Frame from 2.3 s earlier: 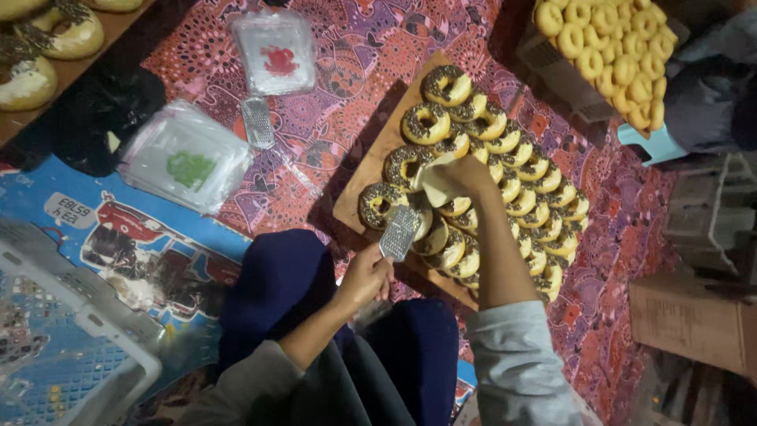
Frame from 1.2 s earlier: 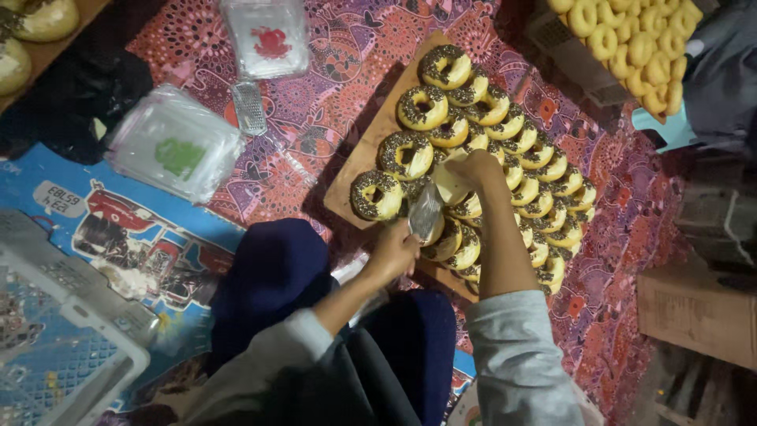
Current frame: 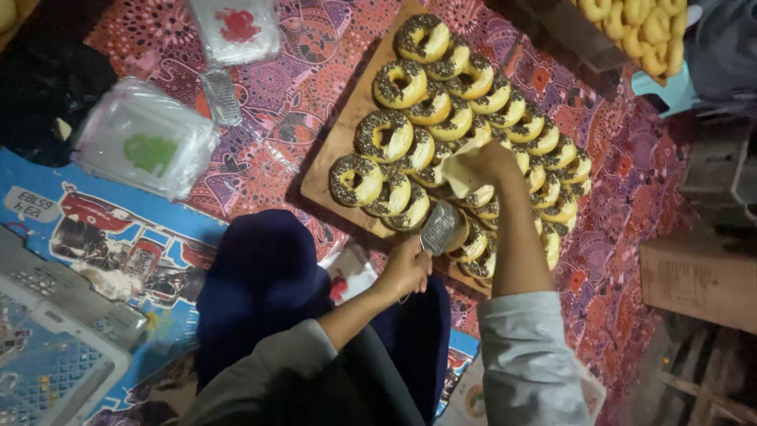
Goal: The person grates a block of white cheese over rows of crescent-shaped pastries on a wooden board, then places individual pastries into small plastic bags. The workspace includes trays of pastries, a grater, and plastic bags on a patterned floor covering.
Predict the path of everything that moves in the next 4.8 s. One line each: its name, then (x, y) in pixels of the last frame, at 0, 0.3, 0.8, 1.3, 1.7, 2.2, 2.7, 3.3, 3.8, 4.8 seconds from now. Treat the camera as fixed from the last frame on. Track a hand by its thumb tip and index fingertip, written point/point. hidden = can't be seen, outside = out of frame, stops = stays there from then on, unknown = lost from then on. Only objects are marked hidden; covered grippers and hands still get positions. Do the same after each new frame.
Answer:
small metal hand grater: (439, 228) (458, 205) (453, 202) (473, 220) (482, 205) (484, 245) (506, 218) (506, 251) (517, 227) (537, 242)
block of white cheese: (461, 175) (489, 198) (471, 196) (503, 200) (497, 211) (504, 206) (518, 223) (537, 222) (530, 232) (565, 248)
left hand: (430, 251)/(434, 245) (453, 231)/(455, 231) (454, 225)/(456, 225) (469, 244)/(470, 245) (483, 231)/(486, 233) (477, 270)/(473, 272) (509, 243)/(510, 242) (500, 277)/(499, 278) (515, 251)/(515, 250) (533, 266)/(533, 269)
right hand: (460, 161)/(479, 167) (485, 181)/(503, 188) (470, 180)/(489, 184) (500, 185)/(520, 191) (496, 194)/(513, 198) (503, 191)/(522, 197) (516, 208)/(533, 213) (532, 209)/(546, 214) (526, 219)/(540, 223) (560, 241)/(575, 225)

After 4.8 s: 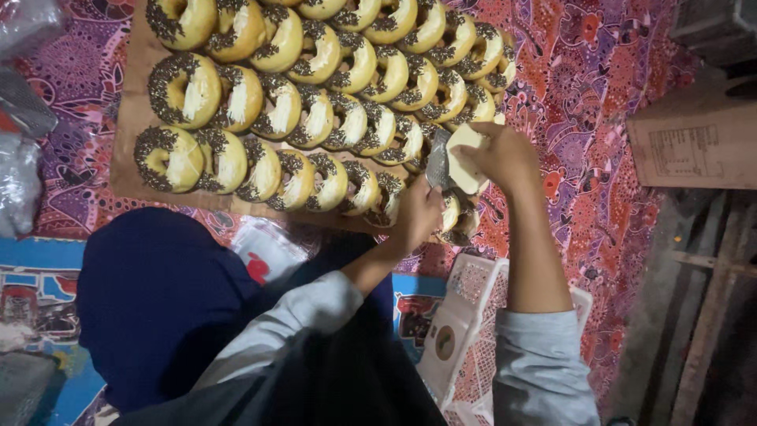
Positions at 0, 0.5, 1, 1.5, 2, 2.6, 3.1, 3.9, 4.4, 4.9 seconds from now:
small metal hand grater: (438, 160) (433, 175) (450, 185) (454, 174) (467, 218) (468, 186) (473, 213) (452, 171) (436, 210) (272, 102)
block of white cheese: (466, 160) (446, 153) (486, 159) (472, 163) (499, 166) (488, 184) (484, 176) (473, 168) (491, 157) (375, 80)
left hand: (439, 190)/(440, 193) (432, 202)/(432, 205) (445, 215)/(446, 214) (456, 204)/(456, 205) (458, 243)/(455, 249) (472, 207)/(471, 207) (461, 241)/(464, 236) (451, 195)/(450, 200) (425, 238)/(429, 237) (281, 149)/(286, 136)
right hand: (454, 154)/(476, 128) (441, 143)/(454, 129) (482, 153)/(501, 133) (469, 153)/(484, 136) (493, 159)/(510, 143) (481, 175)/(497, 162) (480, 167)/(497, 152) (467, 160)/(480, 143) (486, 148)/(497, 135) (366, 76)/(384, 42)

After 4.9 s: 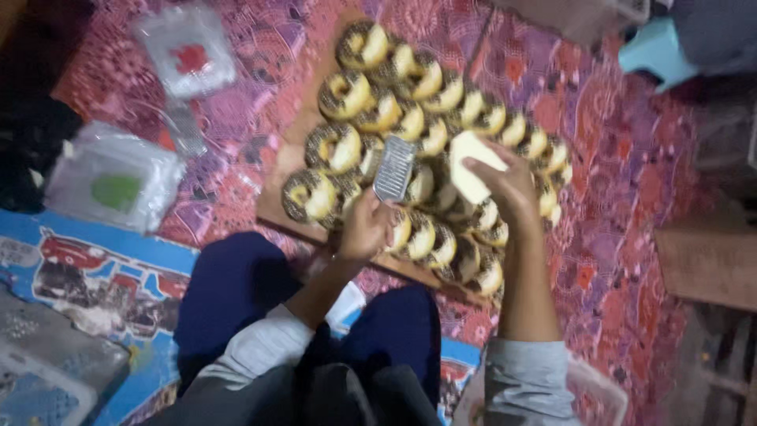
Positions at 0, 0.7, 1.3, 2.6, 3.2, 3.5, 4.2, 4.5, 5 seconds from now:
small metal hand grater: (394, 169) (345, 120) (335, 154) (368, 169) (399, 139) (397, 149) (422, 155) (421, 154) (420, 193)
block of white cheese: (473, 166) (367, 117) (378, 111) (415, 121) (423, 143) (417, 138) (449, 156) (439, 155) (462, 151)
left hand: (391, 204)/(396, 195) (349, 146)/(351, 149) (334, 183)/(339, 180) (366, 197)/(367, 196) (404, 160)/(402, 164) (399, 169)/(400, 170) (421, 179)/(421, 182) (424, 181)/(424, 182) (414, 218)/(415, 219)
right hand: (470, 162)/(483, 140) (358, 110)/(374, 93) (371, 101)/(386, 89) (408, 113)/(420, 107) (420, 131)/(432, 121) (414, 122)/(427, 114) (443, 147)/(459, 135) (439, 145)/(448, 138) (457, 142)/(469, 137)

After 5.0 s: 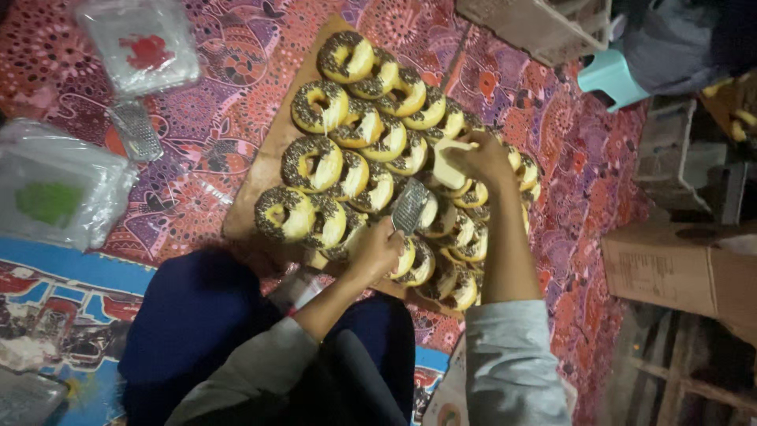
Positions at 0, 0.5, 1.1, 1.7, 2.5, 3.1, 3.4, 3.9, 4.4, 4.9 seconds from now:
small metal hand grater: (409, 207) (438, 178) (433, 222) (461, 186) (452, 229) (480, 196) (475, 195) (476, 224) (499, 211) (492, 214)
block of white cheese: (451, 163) (458, 185) (455, 177) (485, 190) (523, 191) (509, 203) (495, 199) (492, 189) (526, 213) (506, 206)
left hand: (403, 233)/(404, 233) (439, 200)/(437, 204) (425, 250)/(424, 250) (460, 210)/(461, 209) (446, 256)/(448, 255) (476, 219)/(478, 219) (478, 219)/(479, 216) (472, 246)/(472, 246) (496, 230)/(494, 234) (490, 235)/(486, 234)
right hand: (447, 154)/(458, 149) (456, 176)/(468, 164) (455, 166)/(468, 156) (482, 183)/(493, 168) (528, 190)/(531, 175) (509, 199)/(517, 186) (494, 192)/(505, 182) (495, 182)/(507, 170) (527, 204)/(530, 195) (507, 197)/(518, 187)

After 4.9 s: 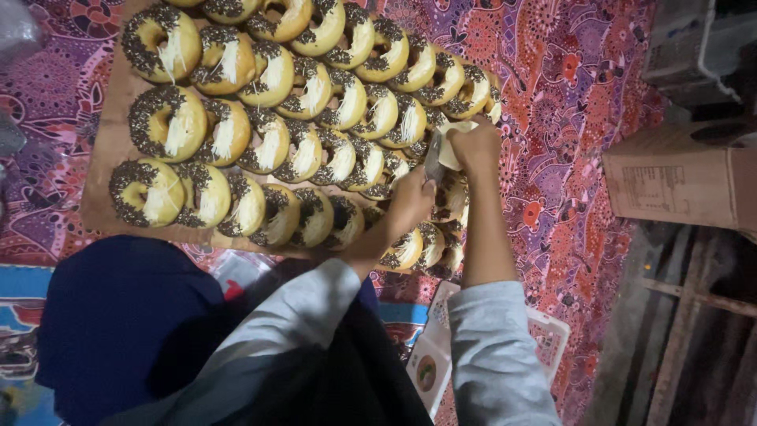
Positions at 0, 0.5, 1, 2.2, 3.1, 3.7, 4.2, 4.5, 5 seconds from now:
small metal hand grater: (433, 156) (447, 175) (447, 161) (465, 170) (383, 183) (184, 2) (187, 18) (183, 58) (235, 14)
block of white cheese: (452, 144) (492, 159) (466, 158) (482, 169) (501, 142) (231, 9) (233, 5) outside (280, 19)
left hand: (432, 181)/(429, 180) (442, 203)/(442, 204) (448, 186)/(451, 178) (464, 189)/(465, 184) (366, 219)/(371, 214) (200, 41)/(207, 42) (206, 59)/(210, 54) (186, 99)/(198, 84) (248, 49)/(249, 58)
right hand: (451, 133)/(466, 119) (490, 151)/(496, 139) (468, 150)/(480, 140) (484, 159)/(488, 155) (501, 129)/(498, 121) outside outside outside (275, 0)/outside

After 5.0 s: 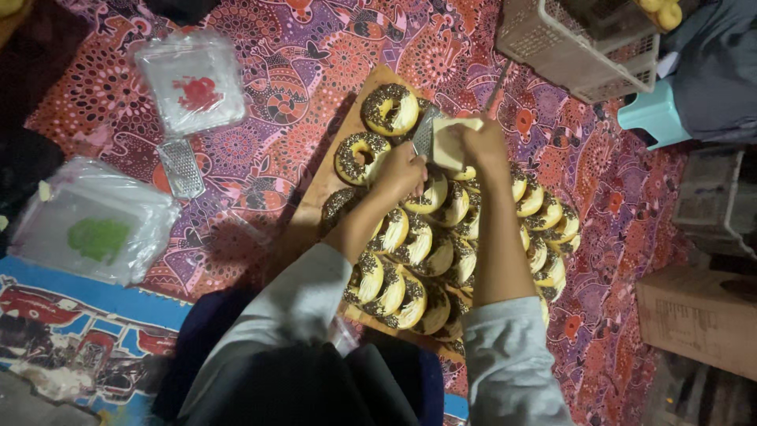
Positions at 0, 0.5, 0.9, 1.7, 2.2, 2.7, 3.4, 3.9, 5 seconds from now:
small metal hand grater: (423, 134) (413, 152) (426, 163) (438, 178) (465, 173) (466, 171) (491, 184) (489, 183) (512, 188)
block of white cheese: (451, 141) (435, 137) (483, 146) (458, 159) (506, 171) (482, 167) (530, 181) (501, 179) (523, 190)
left hand: (424, 158)/(421, 164) (410, 179)/(410, 179) (419, 193)/(424, 180) (433, 207)/(437, 198) (460, 200)/(461, 198) (464, 197)/(464, 191) (485, 209)/(486, 209) (490, 206)/(490, 201) (513, 212)/(512, 208)
right hand: (455, 130)/(458, 124) (441, 120)/(448, 128) (484, 135)/(483, 135) (467, 144)/(474, 144) (512, 158)/(508, 156) (492, 153)/(499, 151) (535, 166)/(531, 166) (511, 162)/(517, 165) (532, 176)/(536, 177)

